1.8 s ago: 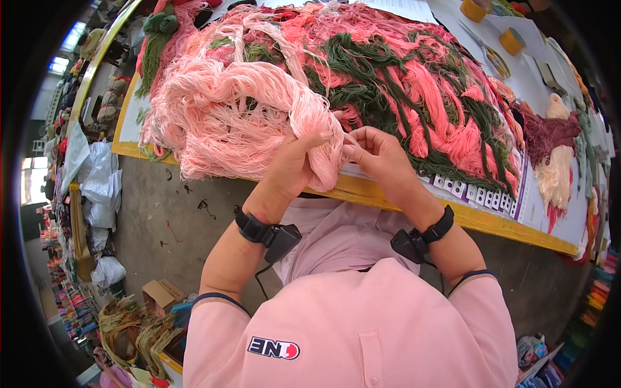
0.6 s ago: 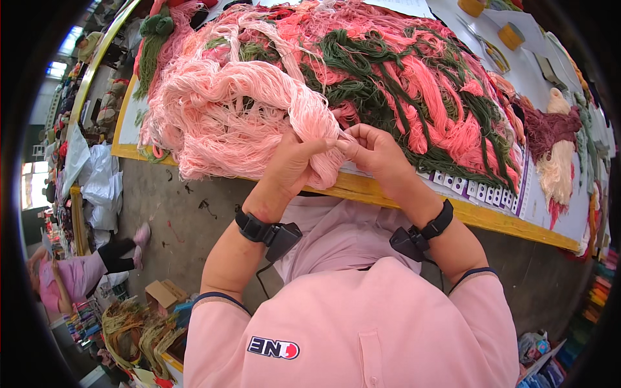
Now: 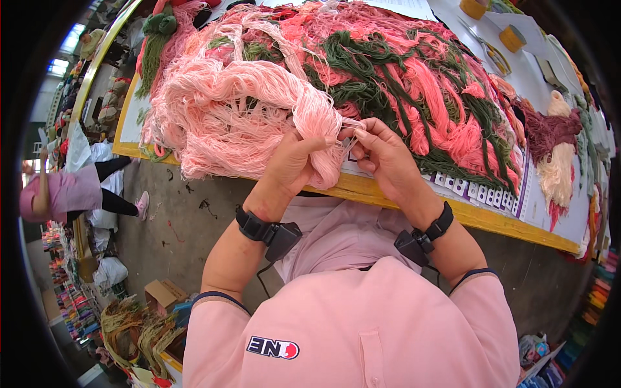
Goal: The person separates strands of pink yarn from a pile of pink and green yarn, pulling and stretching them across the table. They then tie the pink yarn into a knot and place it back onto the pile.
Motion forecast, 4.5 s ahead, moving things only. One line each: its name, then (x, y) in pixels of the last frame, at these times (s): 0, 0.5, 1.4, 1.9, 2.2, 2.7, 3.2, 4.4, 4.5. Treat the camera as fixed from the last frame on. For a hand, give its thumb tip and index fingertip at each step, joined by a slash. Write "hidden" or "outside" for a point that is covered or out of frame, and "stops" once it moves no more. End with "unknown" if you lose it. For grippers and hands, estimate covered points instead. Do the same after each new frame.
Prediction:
right hand: (360, 129)/(359, 130) (346, 149)/(346, 150) (344, 142)/(344, 141) (350, 142)/(351, 148) (343, 145)/(344, 147) (349, 151)/(349, 151) (352, 142)/(350, 144) stops

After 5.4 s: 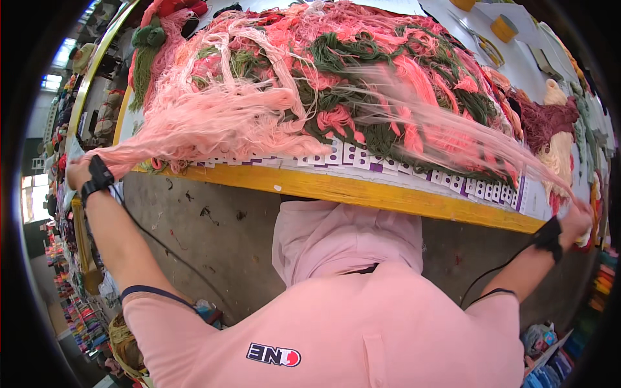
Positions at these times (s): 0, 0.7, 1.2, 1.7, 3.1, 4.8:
large light pink yarn skein: (189, 128) (242, 120) (243, 118) (236, 119) (186, 135) (186, 61)
thin bunch of pink strands: (475, 136) (458, 157) (454, 157) (448, 158) (267, 127) (288, 126)
left hand: (96, 150)/(92, 153) (343, 152)/(337, 148) (339, 150)/(334, 146) (324, 146)/(322, 141) (157, 86)/(162, 86) outside
right hand: (583, 196)/(585, 197) (351, 142)/(358, 147) (348, 147)/(355, 145) (351, 147)/(356, 145) (347, 149)/(351, 148) (394, 109)/(391, 88)

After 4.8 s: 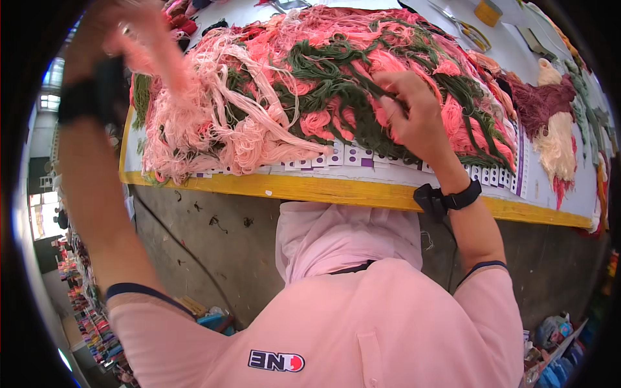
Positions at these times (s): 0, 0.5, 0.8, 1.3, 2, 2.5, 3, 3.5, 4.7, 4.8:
large light pink yarn skein: (170, 73) (220, 84) (231, 92) (245, 109) (248, 112) stops
left hand: outside (246, 114)/(232, 120) (287, 126)/(302, 136) (308, 129)/(335, 124) (324, 151)/(326, 137) (323, 154)/(324, 138) (324, 151)/(324, 137) (308, 137)/(325, 131) (305, 147)/(313, 133) (309, 150)/(315, 134)
right hand: (381, 105)/(376, 84) (402, 93)/(399, 87) (415, 91)/(409, 88) (326, 152)/(325, 151) (344, 147)/(340, 154) (348, 146)/(344, 151) (341, 148)/(338, 154) (328, 161)/(326, 161) stops

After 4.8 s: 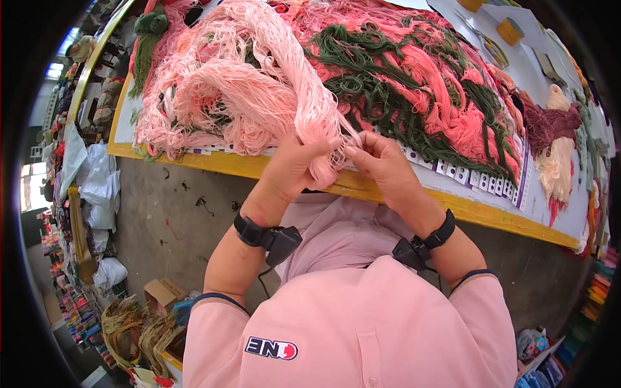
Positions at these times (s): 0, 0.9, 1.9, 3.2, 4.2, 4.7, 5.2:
large light pink yarn skein: (267, 87) (235, 93) (265, 93) (268, 92) (242, 109) (187, 118) (261, 85)
thin bunch of pink strands: hidden (369, 89) (369, 99) (370, 100) (378, 113) (513, 169) (481, 163)
left hand: (329, 134)/(335, 119) (163, 89)/(181, 66) (324, 134)/(349, 129) (318, 124)/(342, 122) (166, 110)/(178, 100) (83, 133)/(84, 129) (342, 115)/(349, 123)
right hand: (347, 150)/(345, 153) (444, 132)/(432, 139) (347, 158)/(346, 160) (353, 157)/(350, 163) (448, 142)/(434, 141) (606, 203)/(607, 195) (401, 140)/(402, 140)

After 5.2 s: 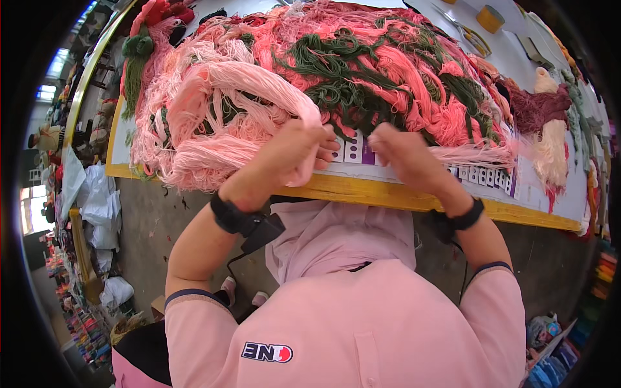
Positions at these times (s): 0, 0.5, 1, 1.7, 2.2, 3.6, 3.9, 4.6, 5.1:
large light pink yarn skein: (243, 102) (250, 107) (243, 107) (248, 105) (246, 106) (200, 129) (240, 109) (238, 121) (164, 104)
thin bunch of pink strands: (466, 155) (465, 158) (462, 156) (459, 157) (457, 157) (275, 128) (340, 146) (296, 131) (286, 115)
left hand: (322, 123)/(330, 130) (349, 148)/(349, 144) (331, 144)/(329, 140) (335, 141)/(331, 148) (330, 146)/(330, 146) (208, 99)/(213, 88) (334, 131)/(340, 133) (215, 111)/(223, 111) outside
right hand: (382, 141)/(384, 141) (364, 146)/(370, 144) (364, 151)/(370, 149) (361, 150)/(370, 146) (360, 150)/(369, 145) (358, 151)/(359, 140) (356, 152)/(361, 144) (361, 157)/(361, 137) (384, 116)/(368, 101)

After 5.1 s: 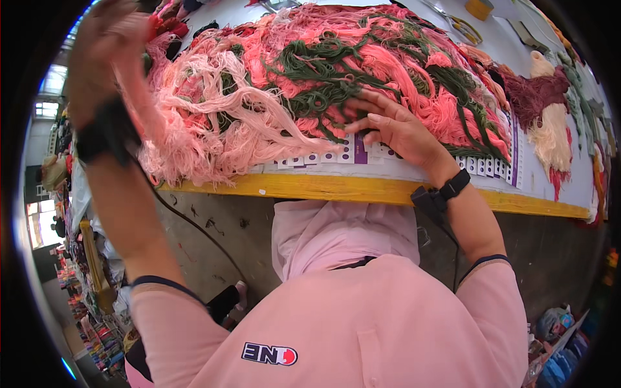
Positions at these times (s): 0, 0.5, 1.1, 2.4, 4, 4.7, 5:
large light pink yarn skein: (160, 121) (243, 120) (245, 118) stops
left hand: (135, 20)/(142, 3) (317, 119)/(343, 117) (330, 139)/(332, 121) (334, 143)/(336, 125) (332, 149)/(333, 124) (329, 144)/(333, 124) (329, 145)/(332, 128)
right hand: (372, 114)/(356, 101) (334, 146)/(333, 149) (351, 139)/(345, 147) (347, 143)/(346, 146) (353, 139)/(350, 146) (341, 156)/(341, 157) (347, 150)/(344, 151)

